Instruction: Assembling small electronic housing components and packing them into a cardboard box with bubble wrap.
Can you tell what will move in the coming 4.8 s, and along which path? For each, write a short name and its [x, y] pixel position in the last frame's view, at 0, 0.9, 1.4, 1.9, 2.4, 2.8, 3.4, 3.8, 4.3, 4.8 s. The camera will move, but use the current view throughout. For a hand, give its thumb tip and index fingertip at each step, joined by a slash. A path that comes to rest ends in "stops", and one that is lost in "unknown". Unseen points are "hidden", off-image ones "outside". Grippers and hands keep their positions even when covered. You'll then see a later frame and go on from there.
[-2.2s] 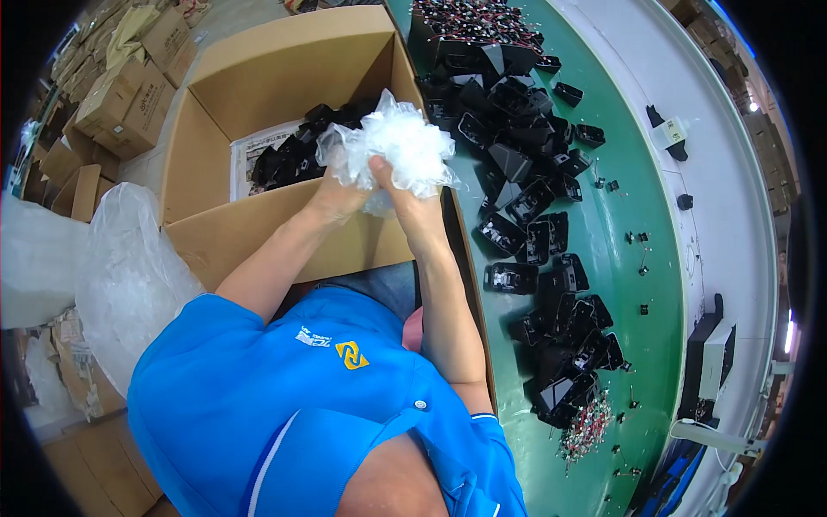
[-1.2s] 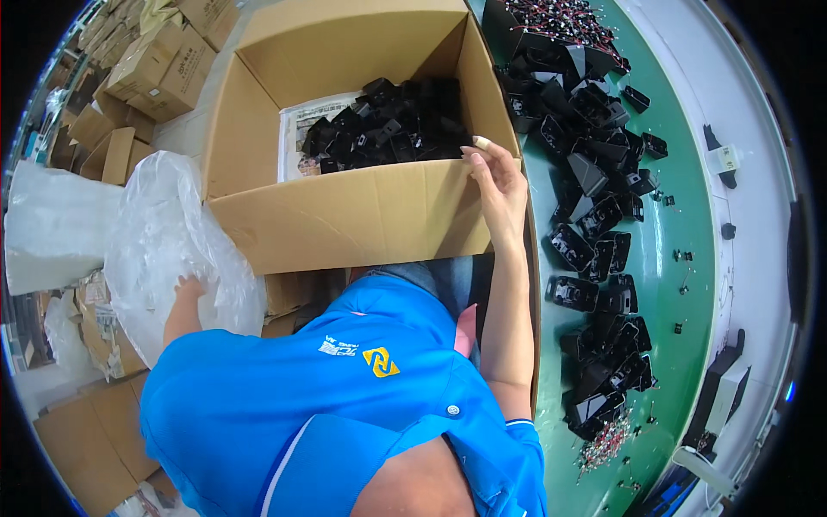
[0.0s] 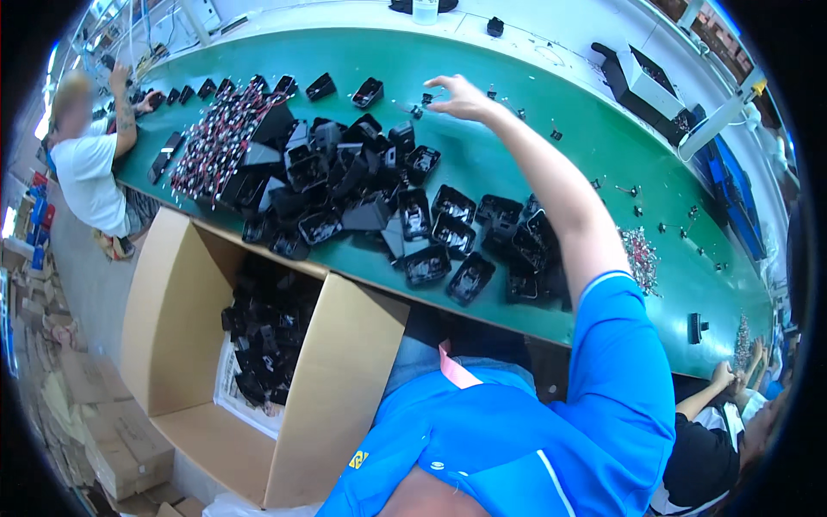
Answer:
bunch of small wired components: [421, 106] [464, 112] [343, 13] [189, 105] hidden hidden hidden hidden hidden hidden
black plastic housing: hidden hidden hidden hidden hidden hidden [394, 124] [355, 124] [407, 81] [344, 169]
small black component with red wire: hidden hidden hidden hidden hidden hidden [466, 91] [455, 104] [454, 111] [439, 120]
left hand: [209, 398]/[186, 393] [180, 259]/[176, 243] [423, 251]/[432, 232] [399, 251]/[402, 241] [405, 252]/[407, 240] [402, 257]/[406, 247] [368, 211]/[370, 192] [403, 142]/[394, 124] [402, 106]/[399, 101] [316, 146]/[345, 133]
right hand: [425, 107]/[427, 91] [467, 120]/[468, 121] [328, 20]/[320, 9] [183, 114]/[171, 112] [199, 179]/[184, 172] [204, 184]/[187, 172] [481, 86]/[483, 79] [463, 100]/[457, 98] [455, 113]/[454, 101] [437, 121]/[442, 116]

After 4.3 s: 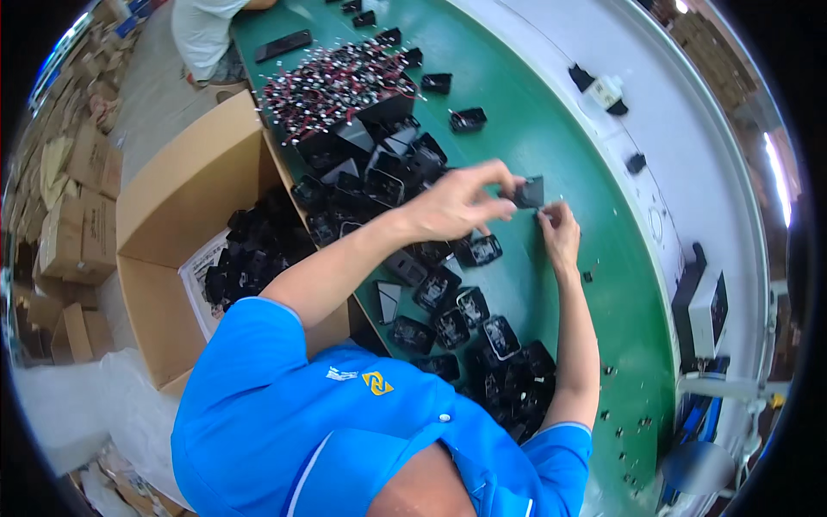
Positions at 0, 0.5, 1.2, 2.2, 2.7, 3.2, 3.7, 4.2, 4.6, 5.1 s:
black plastic housing: [525, 193] [415, 231] [463, 229] [505, 277] [518, 284] [536, 285] [534, 272] [505, 148] [491, 146] [486, 143]
small black component with red wire: [543, 213] [525, 209] [551, 242] [526, 295] [503, 292] hidden hidden hidden hidden hidden
small black component with red wire: hidden [572, 228] [572, 228] [572, 228] [572, 228] [572, 228] [572, 228] [572, 228] [572, 228] [565, 211]
left hand: [502, 207]/[504, 200] [407, 187]/[439, 195] [446, 234]/[476, 235] [484, 253]/[511, 231] [483, 258]/[510, 238] [514, 291]/[521, 240] [502, 276]/[512, 247] [432, 213]/[442, 201] [446, 207]/[458, 191] [438, 183]/[454, 178]
right hand: [541, 216]/[550, 205] [523, 209]/[530, 207] [553, 252]/[555, 243] [524, 311]/[535, 302] [501, 300]/[504, 293] [512, 296]/[521, 285] [492, 276]/[513, 260] [479, 157]/[493, 149] [477, 150]/[495, 137] [549, 202]/[552, 200]

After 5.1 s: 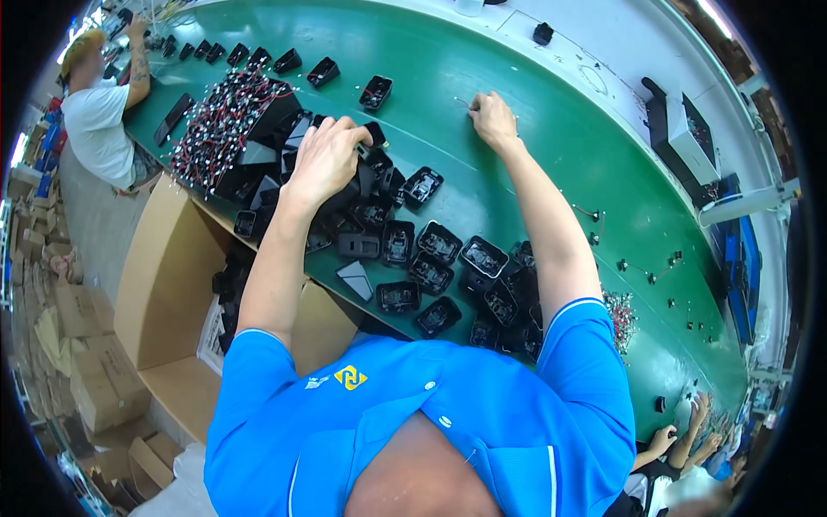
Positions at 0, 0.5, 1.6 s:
black plastic housing: [370, 136] [310, 108] [391, 158]
small black component with red wire: [473, 107] [479, 127] [383, 171]
left hand: [348, 151]/[361, 139] [317, 128]/[319, 92] [365, 157]/[375, 121]
right hand: [472, 112]/[475, 109] [478, 128]/[473, 124] [409, 181]/[402, 171]

